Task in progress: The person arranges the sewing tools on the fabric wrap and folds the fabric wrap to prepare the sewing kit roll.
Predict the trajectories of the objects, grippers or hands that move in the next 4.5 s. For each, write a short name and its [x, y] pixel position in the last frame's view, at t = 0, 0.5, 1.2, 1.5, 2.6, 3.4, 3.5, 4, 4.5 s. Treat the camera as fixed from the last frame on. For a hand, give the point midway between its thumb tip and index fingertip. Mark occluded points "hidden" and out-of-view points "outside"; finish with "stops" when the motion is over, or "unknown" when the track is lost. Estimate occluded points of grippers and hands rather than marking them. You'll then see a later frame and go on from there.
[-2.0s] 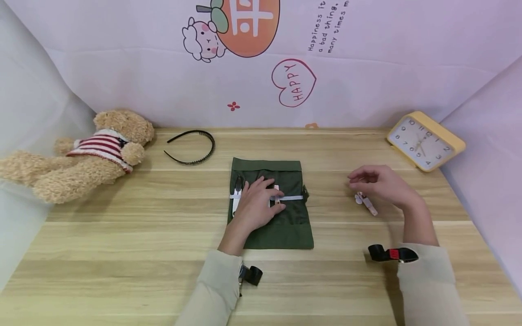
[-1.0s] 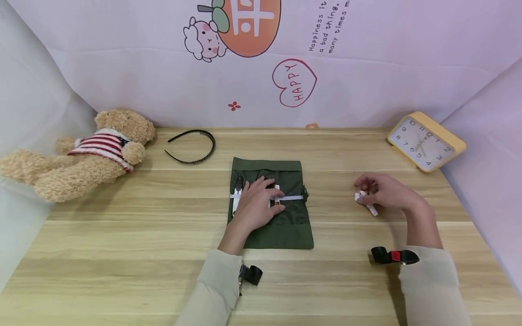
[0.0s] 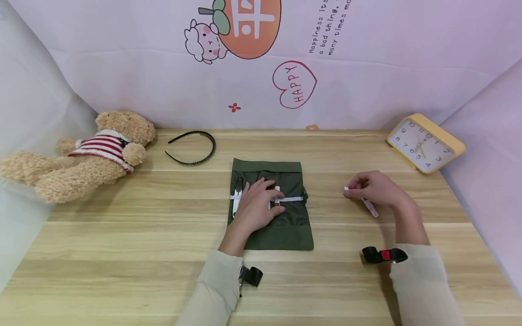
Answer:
small white needle threader: [347, 189] [346, 189] [335, 173] [323, 176] [291, 178] [286, 190] [286, 191] [284, 190] [288, 195]
right hand: [352, 192] [351, 192] [338, 174] [328, 170] [294, 170] [289, 183] [289, 185] [291, 185] [292, 190]

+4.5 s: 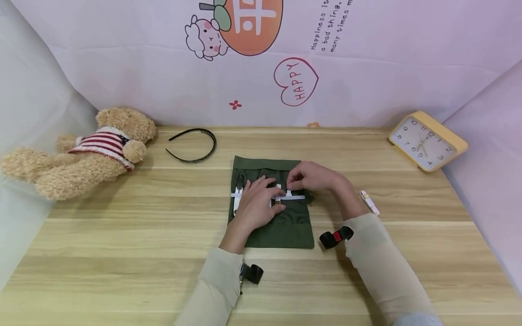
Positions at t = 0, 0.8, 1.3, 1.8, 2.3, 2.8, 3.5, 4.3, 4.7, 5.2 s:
white needle case: [369, 203] [369, 203] [369, 203] [369, 203] [370, 203] [362, 198] [337, 184] [302, 177] [299, 184] [297, 190]
right hand: [293, 188] [292, 191] [305, 178] [348, 174] [366, 193] [359, 189] [339, 175] [308, 169] [303, 177] [300, 182]

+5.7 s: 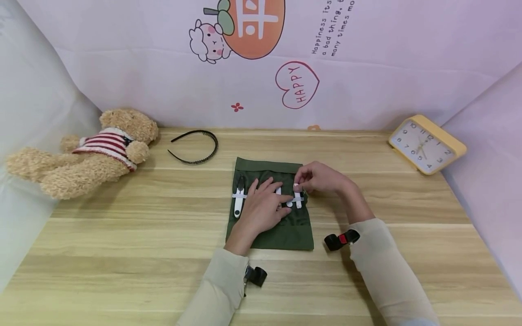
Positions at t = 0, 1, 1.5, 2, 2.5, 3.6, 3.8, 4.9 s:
small white needle threader: [290, 204] [290, 204] [290, 204] [290, 204] [290, 204] [289, 201] [290, 197] [283, 180]
white needle case: [298, 197] [299, 200] [299, 200] [299, 200] [299, 200] [298, 197] [297, 192] [287, 173]
right hand: [300, 188] [300, 183] [312, 188] [312, 215] [308, 237] [308, 233] [311, 226] [323, 191]

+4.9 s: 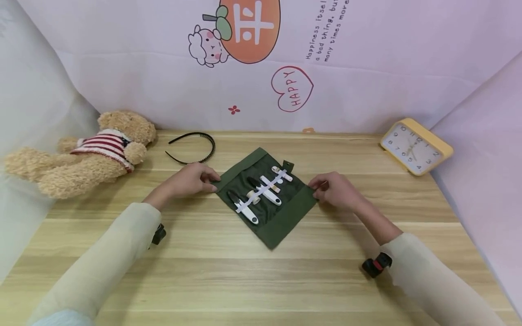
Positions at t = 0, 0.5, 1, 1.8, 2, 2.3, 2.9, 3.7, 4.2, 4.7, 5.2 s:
small white needle threader: [279, 180] [273, 171] [269, 169] [265, 169] [265, 170] [265, 170] [265, 170] [265, 170] [266, 179] stops
white needle case: [282, 174] [273, 164] [267, 162] [260, 163] [260, 163] [260, 163] [260, 163] [260, 163] [261, 172] stops
left hand: [223, 185] [224, 187] [221, 189] [229, 203] [230, 206] [236, 206] [239, 215] [235, 213] [232, 200] [246, 192] [259, 197]
right hand: [317, 191] [314, 178] [310, 170] [300, 162] [300, 164] [299, 174] [298, 208] [299, 214] [301, 202] [295, 184] [296, 183]

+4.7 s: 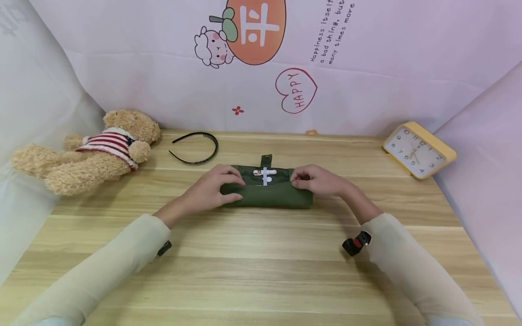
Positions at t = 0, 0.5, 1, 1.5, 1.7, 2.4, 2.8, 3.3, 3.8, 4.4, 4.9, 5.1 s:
white needle case: [265, 172] [265, 171] [264, 171] [264, 171] [264, 171] [262, 184] [263, 182] hidden hidden hidden hidden hidden
left hand: [249, 193] [261, 197] [260, 197] [261, 195] [262, 194] [261, 197] [261, 193] [260, 190] [261, 186] stops
right hand: [298, 186] [298, 184] [280, 189] [275, 199] [275, 197] [274, 194] [273, 185] [271, 185] [272, 186] [272, 174] [270, 169] [271, 168]

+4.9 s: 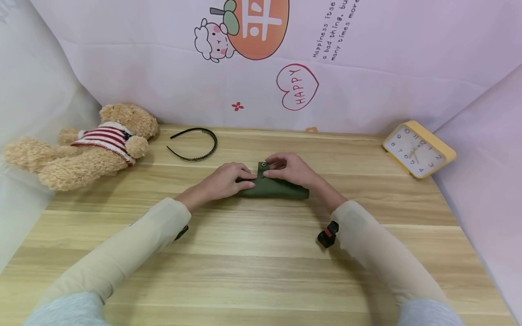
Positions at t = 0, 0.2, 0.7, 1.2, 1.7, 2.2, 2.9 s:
right hand: [270, 167] [271, 165] [270, 170] [270, 174] [270, 175] [266, 180] unknown

